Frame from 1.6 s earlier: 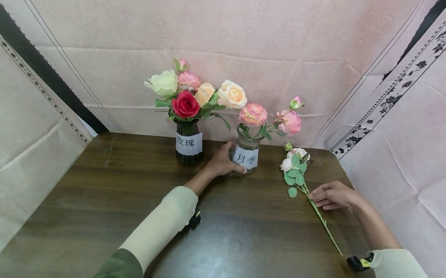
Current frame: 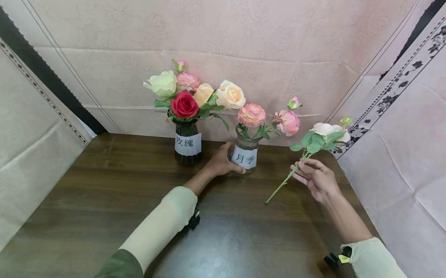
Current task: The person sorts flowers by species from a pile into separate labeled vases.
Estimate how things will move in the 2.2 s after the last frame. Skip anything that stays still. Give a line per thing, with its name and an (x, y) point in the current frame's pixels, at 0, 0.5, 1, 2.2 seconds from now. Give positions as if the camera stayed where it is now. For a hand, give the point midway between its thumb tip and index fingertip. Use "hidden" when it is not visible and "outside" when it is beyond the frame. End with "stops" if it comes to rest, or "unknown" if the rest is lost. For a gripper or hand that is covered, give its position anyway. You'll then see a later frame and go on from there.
pale pink rose stem with leaves: (310, 151) (320, 140) (337, 127) (323, 114)
right hand: (299, 162) (305, 149) (316, 131) (291, 122)

